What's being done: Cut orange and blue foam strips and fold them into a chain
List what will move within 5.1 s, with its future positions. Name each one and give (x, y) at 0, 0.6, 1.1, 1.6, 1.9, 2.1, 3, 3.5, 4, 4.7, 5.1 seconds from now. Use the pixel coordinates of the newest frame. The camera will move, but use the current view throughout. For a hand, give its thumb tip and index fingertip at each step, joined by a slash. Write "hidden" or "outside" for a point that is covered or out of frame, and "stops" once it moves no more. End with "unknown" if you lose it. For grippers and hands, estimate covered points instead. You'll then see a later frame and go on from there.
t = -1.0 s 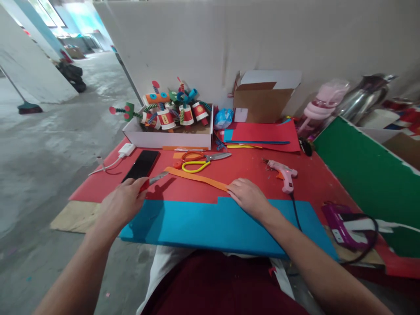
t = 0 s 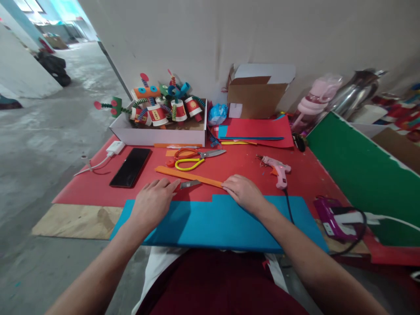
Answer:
red utility knife: (182, 186) (174, 185) (169, 184) (170, 184) (169, 182) (167, 182) (200, 188) (201, 188) (201, 189) (203, 191) (205, 191)
left hand: (173, 191)/(179, 182) (163, 190)/(171, 181) (160, 189)/(165, 182) (161, 189)/(165, 182) (160, 187)/(164, 180) (158, 187)/(162, 179) (187, 194)/(198, 185) (188, 194)/(202, 185) (190, 189)/(201, 184) (192, 191)/(202, 187) (195, 193)/(205, 188)

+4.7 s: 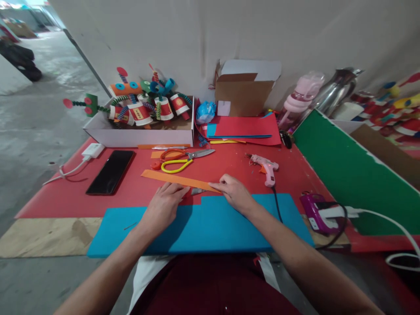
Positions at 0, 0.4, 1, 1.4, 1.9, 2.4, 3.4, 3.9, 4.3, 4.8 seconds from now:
red utility knife: (193, 192) (196, 192) (200, 194) (201, 194) (204, 194) (210, 195) (205, 146) (223, 137) stops
orange foam strip: (182, 180) (182, 180) (184, 181) (185, 181) (184, 181) (185, 182) (184, 182) (177, 178) (171, 175) (200, 164)
left hand: (180, 195)/(191, 189) (183, 196)/(194, 189) (182, 198)/(196, 190) (183, 199)/(197, 190) (189, 198)/(201, 191) (194, 198)/(205, 192) (191, 158)/(199, 148) unknown
right hand: (220, 186)/(207, 184) (221, 187)/(208, 185) (230, 185)/(219, 181) (228, 189)/(220, 187) (226, 188)/(220, 187) (227, 188)/(220, 187) (204, 184)/(205, 186) unknown

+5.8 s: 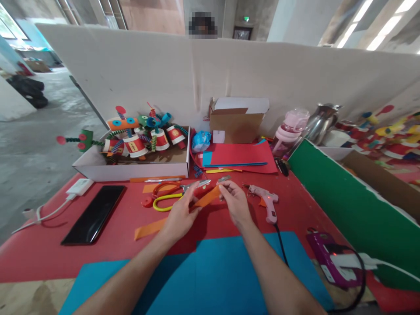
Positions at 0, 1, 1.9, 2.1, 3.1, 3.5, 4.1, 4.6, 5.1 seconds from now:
red utility knife: (218, 181) (218, 181) (218, 181) (214, 190) (173, 194) (143, 197) stops
orange foam strip: (202, 201) (194, 211) (202, 217) (202, 218) (203, 217) (204, 215) (203, 216) (209, 217) (193, 225)
orange foam strip: (161, 226) (172, 212) (170, 204) (118, 246) (118, 246) (118, 246) (126, 226) (133, 209) (167, 195)
left hand: (199, 206)/(203, 191) (185, 188)/(185, 193) (176, 195)/(181, 194) (200, 190)/(203, 186) (167, 188)/(174, 191) unknown
right hand: (218, 186)/(217, 186) (217, 186)/(215, 191) (199, 214)/(208, 215) (200, 211)/(204, 213) (200, 211)/(203, 213) (200, 210)/(200, 212) (201, 210)/(201, 213) (189, 238)/(186, 217) (223, 226)/(217, 221)

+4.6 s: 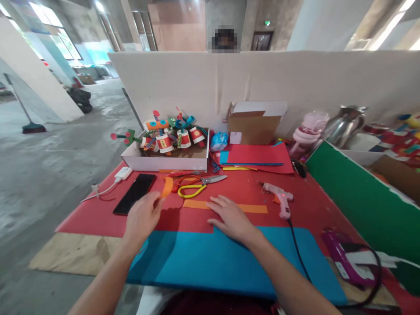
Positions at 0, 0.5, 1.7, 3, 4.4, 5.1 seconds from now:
orange foam strip: (225, 207) (212, 211) (217, 208) stops
orange foam strip: (165, 191) (191, 184) stops
left hand: (163, 196)/(163, 201) (181, 184)/(188, 183) (203, 207)/(204, 211) (205, 205)/(206, 209) (204, 207)/(205, 213) (204, 206)/(203, 209)
right hand: (207, 221)/(205, 205) (238, 214)/(233, 211) (227, 210)/(227, 212) (228, 213)/(229, 216) (221, 209)/(222, 212) (221, 206)/(227, 210)

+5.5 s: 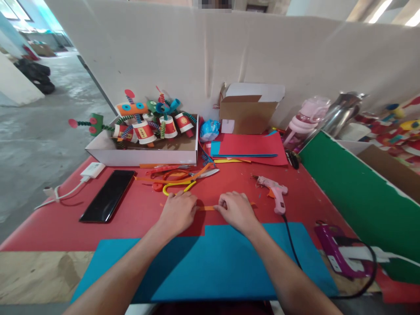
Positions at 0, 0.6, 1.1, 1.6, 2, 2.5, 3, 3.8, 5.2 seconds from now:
orange foam strip: (208, 207) (211, 208) (219, 208) (219, 208) (218, 208) (216, 208) (214, 209) (213, 208) (205, 213)
left hand: (194, 205)/(192, 208) (199, 208)/(211, 206) (197, 210)/(217, 207) (198, 209)/(218, 207) (197, 209)/(218, 207) (201, 211)/(217, 207) (200, 211)/(218, 207) (184, 212)/(196, 208) (164, 214)/(163, 219)
right hand: (212, 204)/(220, 209) (216, 205)/(220, 208) (239, 205)/(243, 209) (240, 205)/(246, 208) (245, 204)/(250, 207) (233, 217)/(228, 204) (219, 238)/(220, 208) (198, 211)/(192, 193) (194, 213)/(198, 216)

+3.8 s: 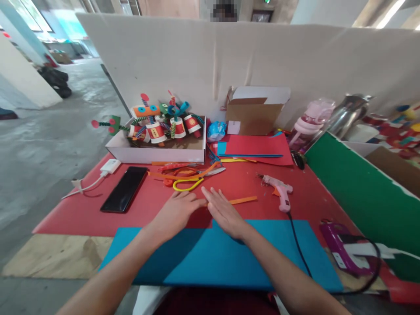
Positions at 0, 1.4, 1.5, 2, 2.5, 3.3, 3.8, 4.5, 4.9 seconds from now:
orange foam strip: (220, 203) (213, 208) (212, 207) (211, 206) (212, 207) (219, 204) (216, 208) stops
left hand: (194, 206)/(204, 203) (175, 207)/(174, 212) (175, 207)/(173, 213) (174, 208)/(170, 214) (173, 207)/(170, 214) (203, 229)/(206, 210) (209, 230)/(207, 210) (207, 230)/(207, 213) (209, 226)/(209, 211)
right hand: (207, 205)/(201, 189) (202, 208)/(205, 211) (202, 207)/(206, 210) (201, 206)/(207, 207) (200, 204)/(207, 207) (202, 205)/(206, 206) (215, 204)/(217, 203) (215, 241)/(215, 208) (233, 231)/(230, 205)

